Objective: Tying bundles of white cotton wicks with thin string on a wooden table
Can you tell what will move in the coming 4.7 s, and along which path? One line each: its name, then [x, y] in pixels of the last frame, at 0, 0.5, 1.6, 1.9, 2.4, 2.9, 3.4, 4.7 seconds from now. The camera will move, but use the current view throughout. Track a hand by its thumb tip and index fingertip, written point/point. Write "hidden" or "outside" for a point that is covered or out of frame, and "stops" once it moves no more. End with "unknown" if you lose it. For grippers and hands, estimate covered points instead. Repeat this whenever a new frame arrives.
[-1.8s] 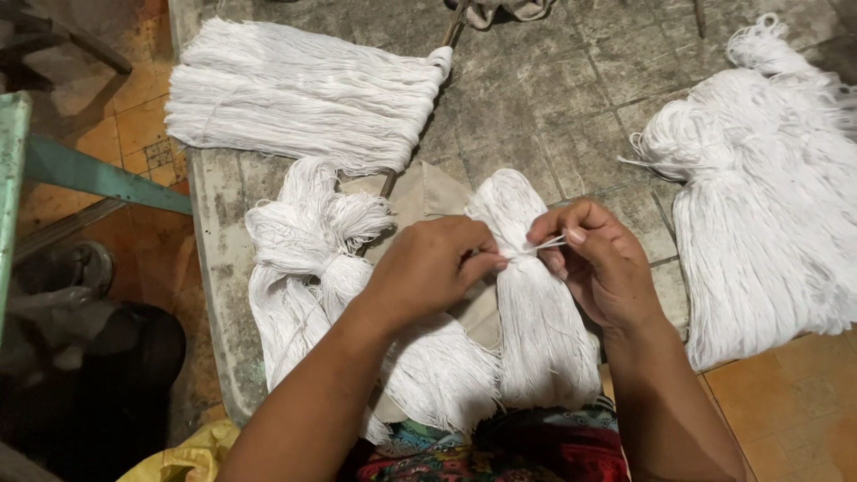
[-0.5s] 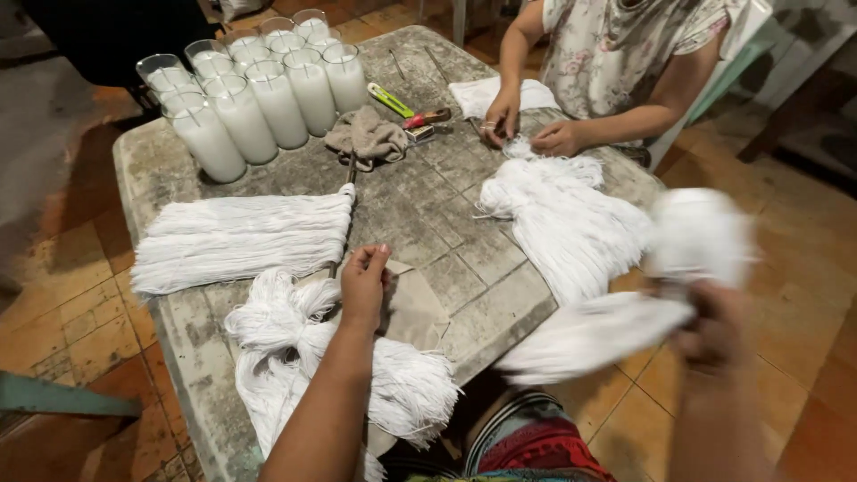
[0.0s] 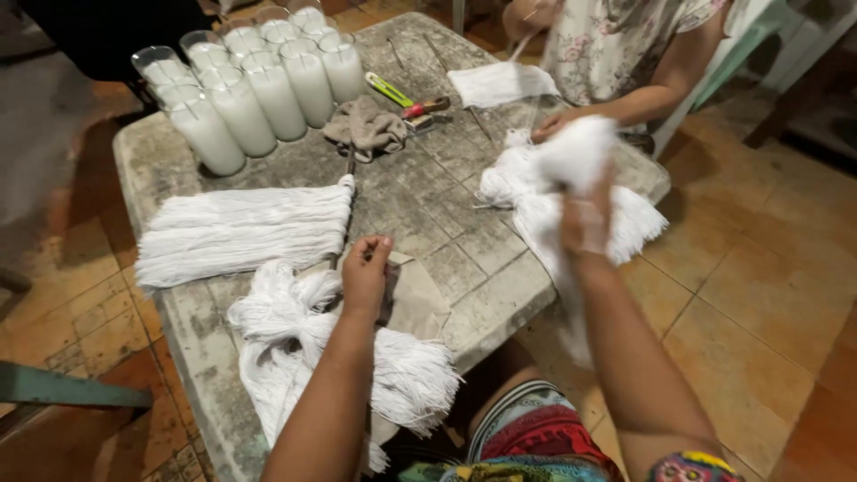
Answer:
thick white wick bundle: [573, 201] [729, 238] [555, 218] [548, 236] stops
thick white wick bundle: [341, 348] [341, 348] [341, 348] [341, 348] [331, 355] [379, 306] [436, 327] [450, 333]
thin white wick bundle: [274, 372] [274, 372] [274, 372] [274, 372] [291, 409] [294, 394] [274, 405] [274, 405]
left hand: [387, 239]/[387, 246] [397, 242]/[397, 247] [400, 246]/[396, 244] [391, 241]/[390, 246] [237, 300]/[235, 297] [260, 374]/[245, 367] [369, 344]/[353, 315] [458, 288]/[467, 275]
right hand: [581, 192]/[589, 176] [724, 231]/[756, 205] [484, 195]/[476, 169] [423, 209]/[427, 165] [331, 375]/[327, 334] [367, 263]/[356, 262] [426, 288]/[403, 311] [460, 391]/[455, 345]

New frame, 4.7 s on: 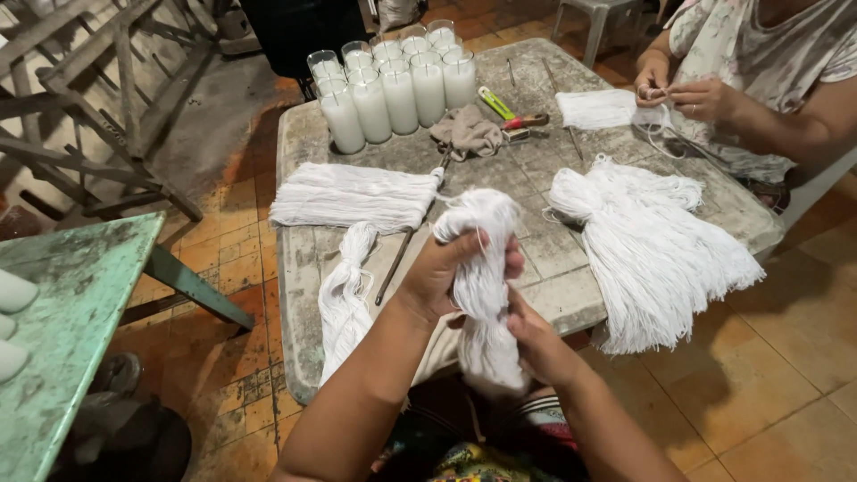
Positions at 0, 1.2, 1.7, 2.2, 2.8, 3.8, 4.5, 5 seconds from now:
thick white wick bundle: [483, 281] [471, 304] [467, 307] [470, 309] [473, 313] [474, 309] stops
left hand: [492, 233]/[503, 228] [455, 289]/[457, 279] [435, 261]/[438, 263] [445, 286]/[444, 284] [458, 287]/[452, 291] [469, 294]/[458, 282] [365, 277]/[361, 273] [466, 238]/[466, 220]
right hand: [481, 333]/[489, 301] [468, 281]/[468, 276] [453, 303]/[454, 280] [459, 276]/[461, 273] [461, 301]/[461, 285] [463, 264]/[466, 258] [527, 238]/[526, 227] [496, 255]/[503, 216]

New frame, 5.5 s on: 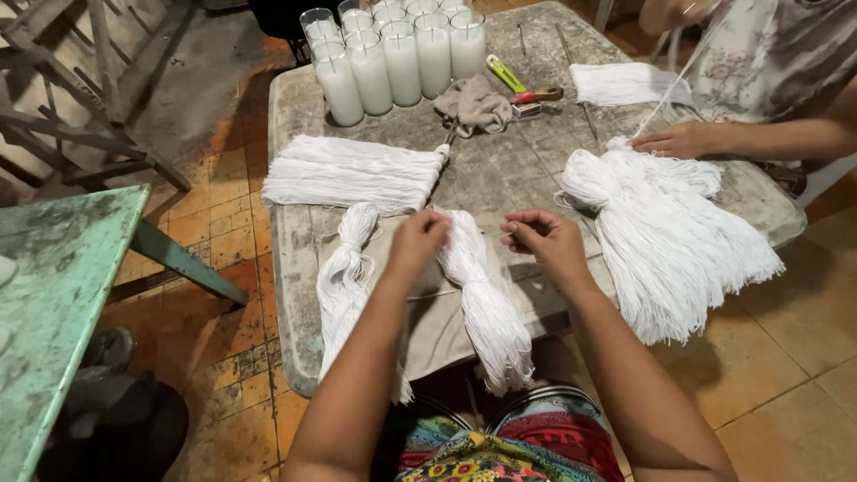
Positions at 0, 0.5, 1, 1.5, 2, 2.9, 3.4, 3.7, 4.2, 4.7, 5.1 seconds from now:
left hand: [457, 229]/[457, 228] [486, 262]/[489, 255] [494, 279]/[496, 266] [452, 225]/[456, 227] [450, 395]/[468, 399] [436, 298]/[428, 296] [425, 289]/[423, 287] [416, 292]/[418, 291] [459, 260]/[462, 241] [447, 234]/[460, 248] [418, 272]/[443, 277]
right hand: [509, 225]/[508, 216] [512, 300]/[510, 294] [538, 236]/[539, 234] [576, 228]/[562, 219] [574, 211]/[561, 202] [502, 238]/[496, 238] [532, 219]/[525, 216] [536, 215]/[530, 211] [436, 214]/[430, 209] [452, 282]/[452, 265] [518, 232]/[506, 231]

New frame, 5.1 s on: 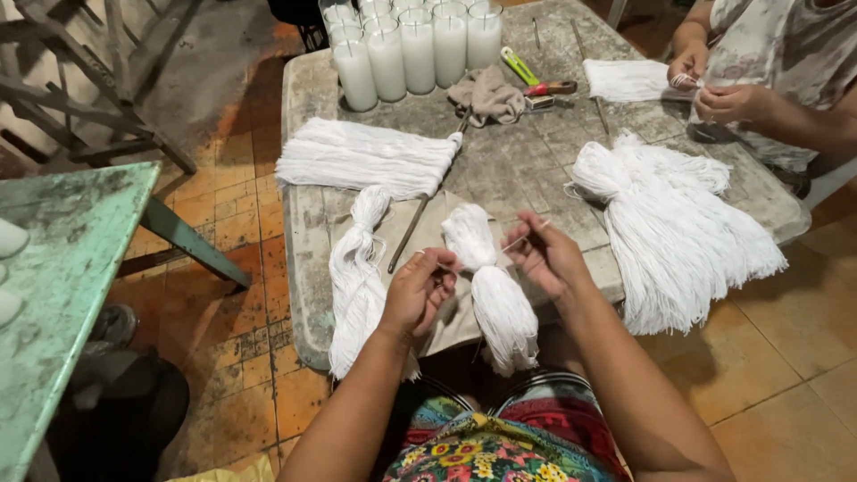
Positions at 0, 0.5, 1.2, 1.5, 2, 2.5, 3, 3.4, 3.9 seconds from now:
left hand: [432, 251]/[456, 257] [462, 267]/[463, 282] [442, 267]/[457, 270] [468, 231]/[476, 236] [495, 198]/[490, 199] [502, 227]/[502, 228] [458, 213]/[459, 206] [473, 202]/[467, 181] [497, 232]/[507, 226]
right hand: [530, 218]/[518, 216] [480, 254]/[495, 251] [499, 241]/[507, 228] [472, 269]/[477, 238] [511, 206]/[498, 198] [498, 204]/[503, 183] [500, 224]/[500, 224] [515, 200]/[517, 203] [492, 226]/[492, 224]

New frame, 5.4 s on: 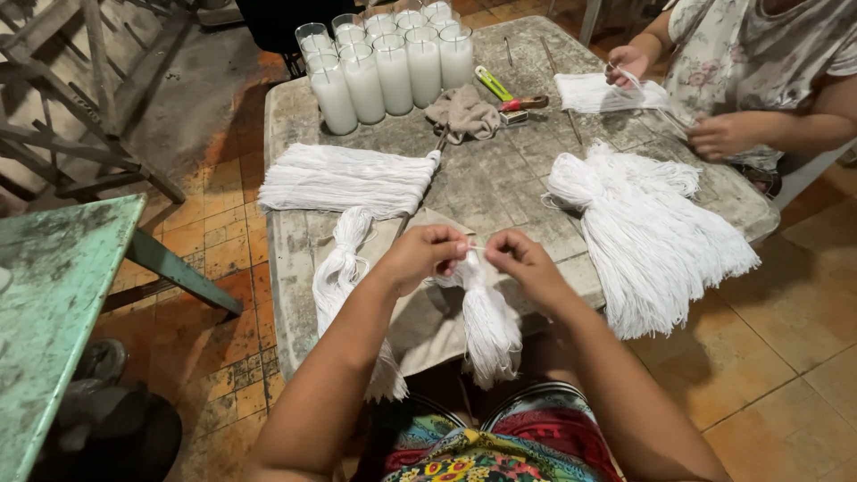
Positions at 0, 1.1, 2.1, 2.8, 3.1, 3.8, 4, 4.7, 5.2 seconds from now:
left hand: [465, 251]/[467, 247] [437, 259]/[437, 268] [430, 238]/[431, 244] [442, 272]/[444, 278] [448, 284]/[448, 282] [465, 317]/[463, 307] [466, 311]/[464, 304] [455, 322]/[454, 309] [473, 296]/[472, 292]
right hand: [486, 255]/[488, 254] [489, 291]/[487, 279] [456, 278]/[454, 271] [487, 288]/[488, 285] [462, 303]/[460, 302] [470, 295]/[471, 287] [466, 288]/[490, 278] [467, 287]/[488, 273] [473, 294]/[481, 275]

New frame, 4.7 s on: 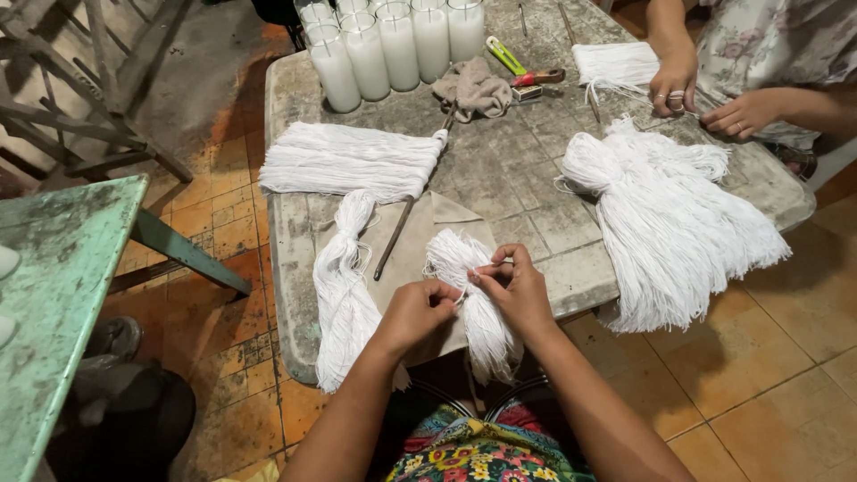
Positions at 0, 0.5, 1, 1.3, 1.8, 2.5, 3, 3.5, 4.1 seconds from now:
thick white wick bundle: [478, 296] [480, 298] [480, 297] [482, 298] [475, 298] [473, 299] [475, 296] [477, 300] [538, 284]
left hand: [459, 312]/[459, 297] [479, 286]/[478, 282] [478, 279]/[480, 276] [475, 281]/[474, 277] [469, 287]/[471, 288] [470, 287]/[470, 286] [462, 283]/[463, 264] [447, 275]/[444, 252] [487, 344]/[455, 274]
right hand: [473, 277]/[495, 262] [478, 283]/[488, 264] [481, 285]/[495, 267] [477, 282]/[494, 266] [477, 286]/[476, 282] [471, 289]/[476, 287] [489, 294]/[493, 300] [485, 296]/[499, 292] [530, 284]/[516, 268]

